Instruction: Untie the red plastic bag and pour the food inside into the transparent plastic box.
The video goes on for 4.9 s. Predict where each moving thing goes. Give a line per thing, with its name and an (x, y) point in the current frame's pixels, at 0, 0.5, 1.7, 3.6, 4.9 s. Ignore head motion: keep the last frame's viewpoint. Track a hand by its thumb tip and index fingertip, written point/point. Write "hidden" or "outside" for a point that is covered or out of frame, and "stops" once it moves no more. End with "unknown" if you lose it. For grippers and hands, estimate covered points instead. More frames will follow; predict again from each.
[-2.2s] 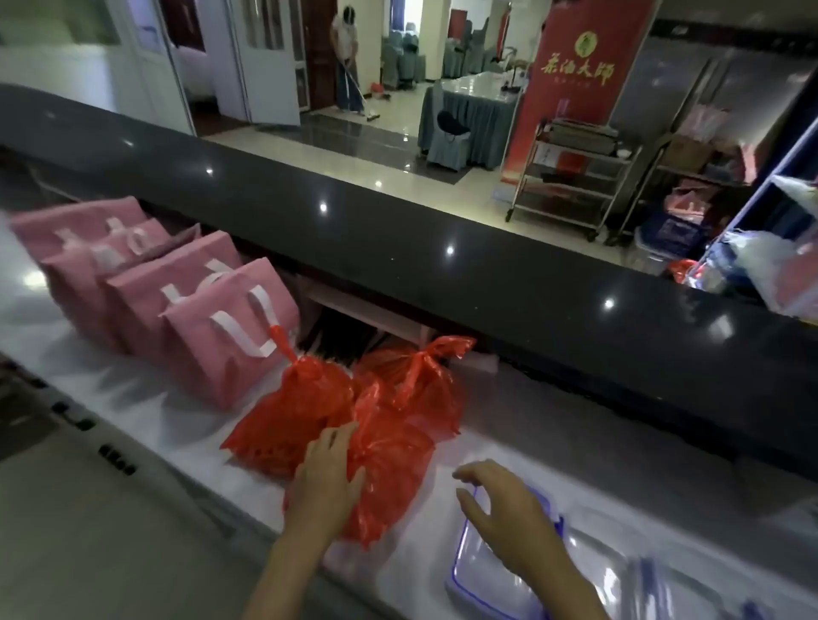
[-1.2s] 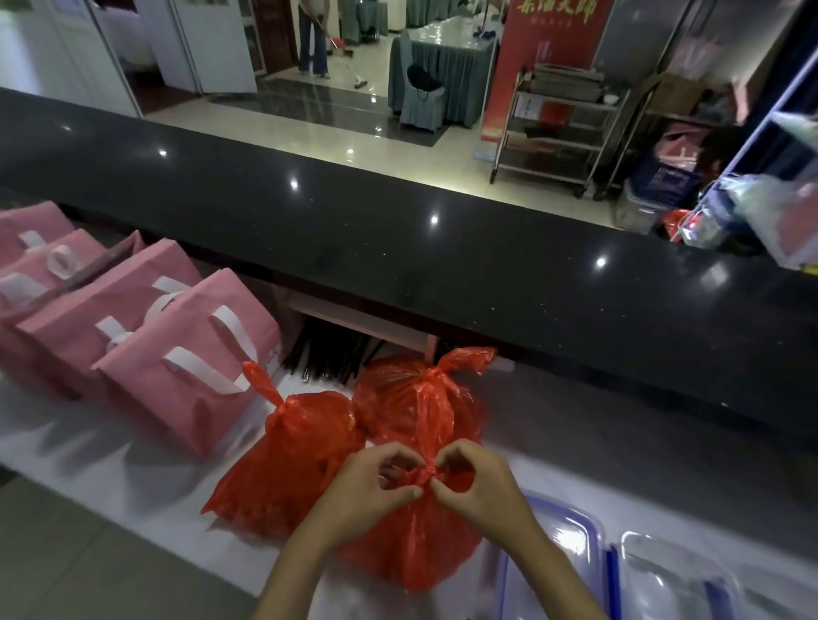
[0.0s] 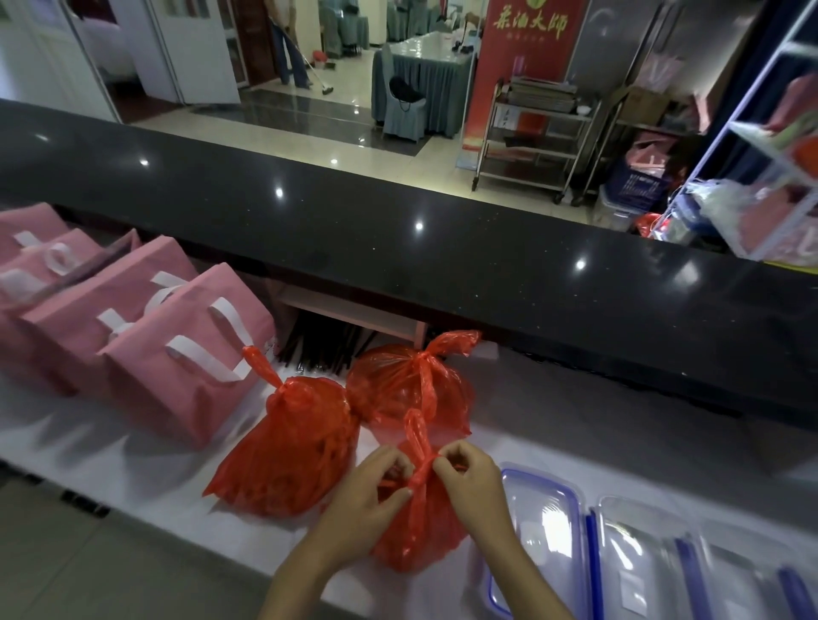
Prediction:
red plastic bag: (417, 518) (412, 525) (405, 533) (397, 547) (438, 492)
left hand: (409, 489)/(412, 483) (384, 481)/(392, 483) (386, 499)/(401, 494) (406, 516)/(432, 465) (464, 382)/(475, 420)
right hand: (436, 465)/(436, 465) (445, 459)/(438, 478) (446, 490)/(451, 490) (441, 484)/(441, 472) (468, 476)/(475, 431)

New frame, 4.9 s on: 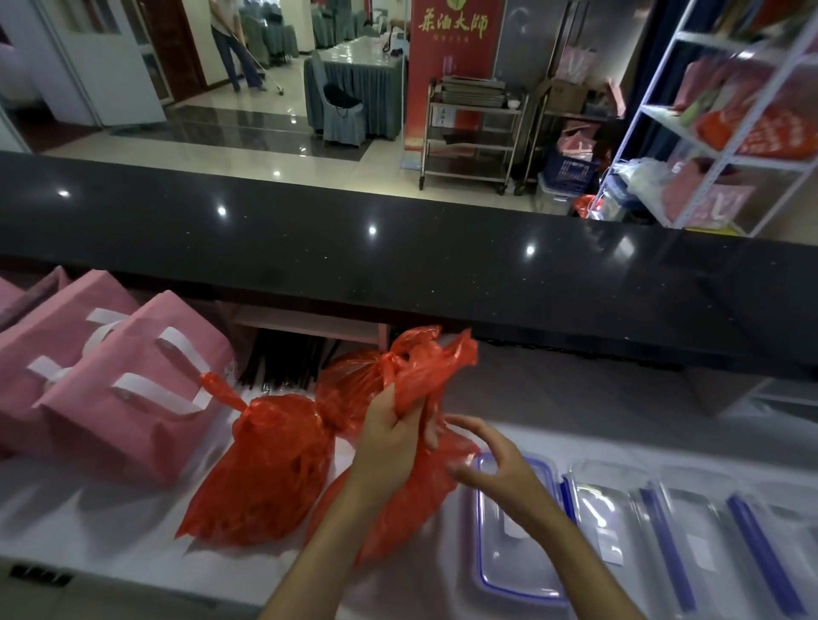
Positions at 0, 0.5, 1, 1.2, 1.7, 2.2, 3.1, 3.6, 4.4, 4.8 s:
red plastic bag: (415, 486) (573, 503) (730, 526) (717, 545) (653, 496) (642, 497) (655, 532) (677, 545) (662, 525) (641, 518)
left hand: (426, 376)/(440, 410) (590, 357)/(606, 390) (694, 418)/(672, 403) (671, 558)/(708, 504) (684, 590)/(662, 508) (636, 538)/(634, 488) (632, 523)/(631, 512) (674, 526)/(677, 507) (638, 540)/(656, 546) (655, 587)/(621, 518)
right hand: (443, 465)/(444, 421) (568, 479)/(578, 482) (739, 500)/(741, 517) (708, 498)/(711, 518) (643, 475)/(637, 473) (664, 584)/(665, 530) (685, 556)/(691, 544) (702, 547)/(710, 539) (722, 566)/(717, 539) (680, 579)/(689, 548)

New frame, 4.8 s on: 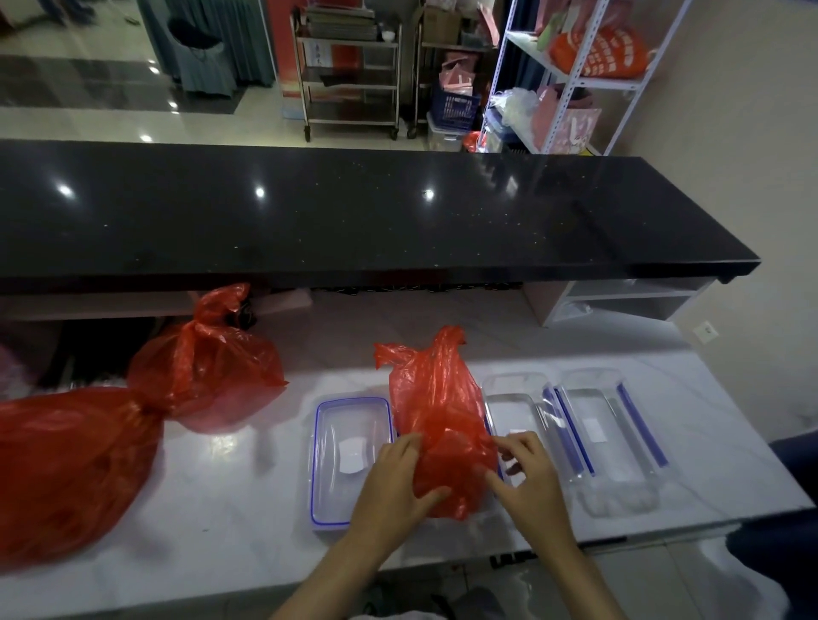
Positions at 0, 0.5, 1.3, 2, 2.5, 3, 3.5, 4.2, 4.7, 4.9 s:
red plastic bag: (447, 428) (450, 430) (447, 439) (458, 419) (455, 418) (465, 414) (454, 434) (446, 405) (457, 400) (456, 405)
left hand: (454, 485)/(432, 432) (424, 446)/(433, 435) (458, 524)/(443, 441) (451, 439)/(452, 430) (434, 452)/(440, 423) (421, 420)/(426, 431) (416, 423)/(421, 428) (409, 447)/(422, 440) (447, 466)/(431, 432) (424, 483)/(428, 455)
right hand: (477, 471)/(483, 444) (495, 436)/(493, 441) (488, 444)/(474, 438) (484, 443)/(474, 433) (489, 419)/(485, 405) (487, 429)/(487, 428) (486, 470)/(478, 455) (465, 444)/(477, 418) (499, 424)/(494, 421) (488, 442)/(490, 432)

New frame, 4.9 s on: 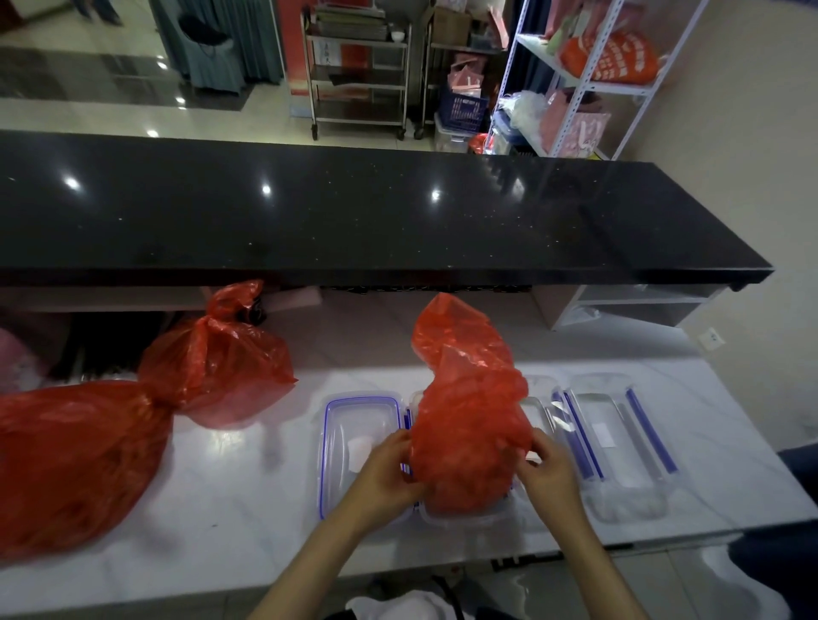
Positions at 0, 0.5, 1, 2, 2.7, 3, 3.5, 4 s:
red plastic bag: (468, 407) (481, 388) (482, 387) (449, 376) (445, 373) (436, 366) (439, 353) (427, 336)
left hand: (435, 484)/(439, 456) (436, 430)/(443, 430) (430, 462)/(439, 464) (441, 471)/(443, 446) (451, 478)/(444, 452) (430, 451)/(440, 442) (430, 431)/(436, 416) (412, 416)/(417, 405)
right hand: (499, 445)/(502, 434) (512, 424)/(516, 451) (483, 458)/(491, 437) (502, 429)/(504, 424) (499, 441)/(501, 441) (468, 482)/(482, 429) (481, 447)/(486, 435) (498, 411)/(496, 406)

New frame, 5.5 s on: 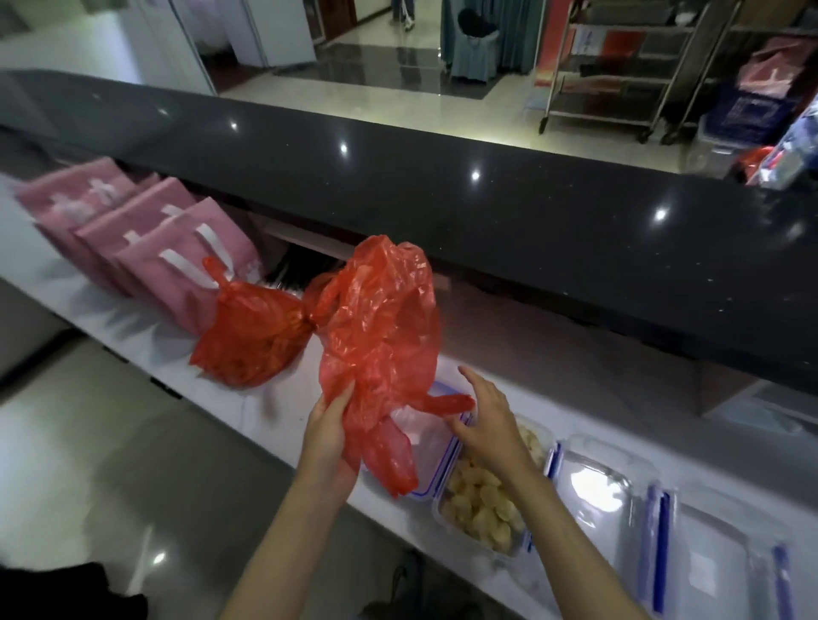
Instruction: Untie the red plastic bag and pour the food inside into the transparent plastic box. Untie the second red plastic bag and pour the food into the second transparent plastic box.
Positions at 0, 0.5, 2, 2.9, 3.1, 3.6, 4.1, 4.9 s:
red plastic bag: (381, 345) (339, 346) (433, 356) (524, 364) stops
red plastic bag: (317, 297) (317, 297) (317, 297) (317, 297) (317, 297) (317, 297) (309, 290) (238, 327)
left hand: (358, 378)/(368, 369) (329, 384)/(336, 379) (368, 331)/(385, 319) (445, 355)/(454, 345) (444, 357)/(451, 347) (351, 311)/(362, 309) (340, 283)/(345, 274) (309, 311)/(301, 300)
right hand: (444, 416)/(460, 369) (442, 412)/(439, 404) (483, 354)/(479, 340) (572, 397)/(580, 371) (573, 388)/(581, 370) (443, 357)/(437, 355) (361, 311)/(359, 298) (312, 307)/(308, 296)

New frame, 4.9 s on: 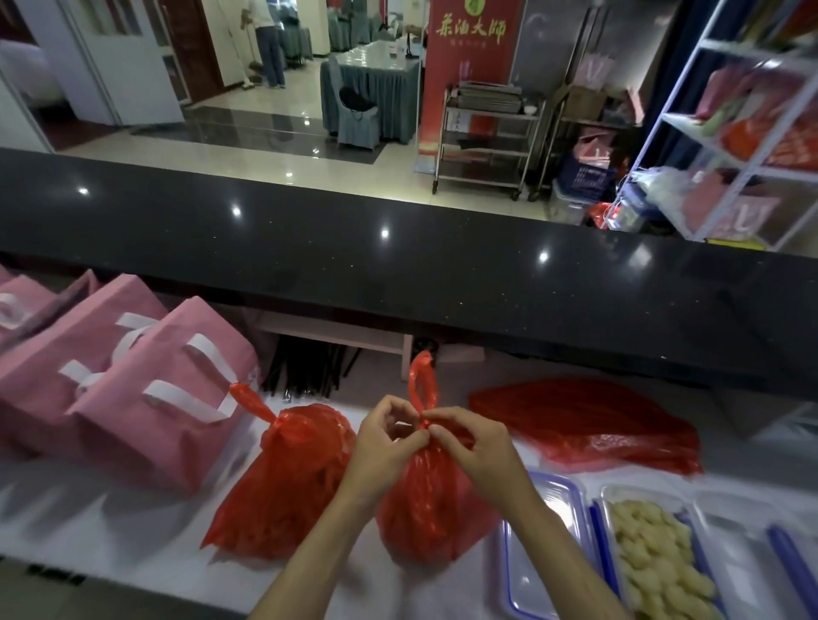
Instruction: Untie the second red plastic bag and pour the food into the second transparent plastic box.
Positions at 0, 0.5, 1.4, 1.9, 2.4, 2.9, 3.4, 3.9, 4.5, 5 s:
red plastic bag: (435, 501) (437, 503) (442, 505) (438, 513) (440, 510) (437, 511) (447, 491) (441, 476) (450, 457) (449, 459)
left hand: (430, 436)/(415, 423) (429, 436)/(422, 423) (434, 441)/(436, 421) (426, 456)/(432, 450) (409, 450)/(407, 459) (391, 403)/(408, 432) (442, 444)/(439, 426) (431, 429)/(430, 422) (374, 389)/(393, 430) (464, 462)/(409, 383)
right hand: (434, 429)/(425, 416) (436, 436)/(440, 432) (445, 426)/(448, 428) (453, 438)/(453, 446) (467, 441)/(455, 449) (431, 453)/(450, 459) (459, 440)/(457, 434) (462, 415)/(472, 418) (537, 393)/(557, 418) (474, 400)/(485, 406)

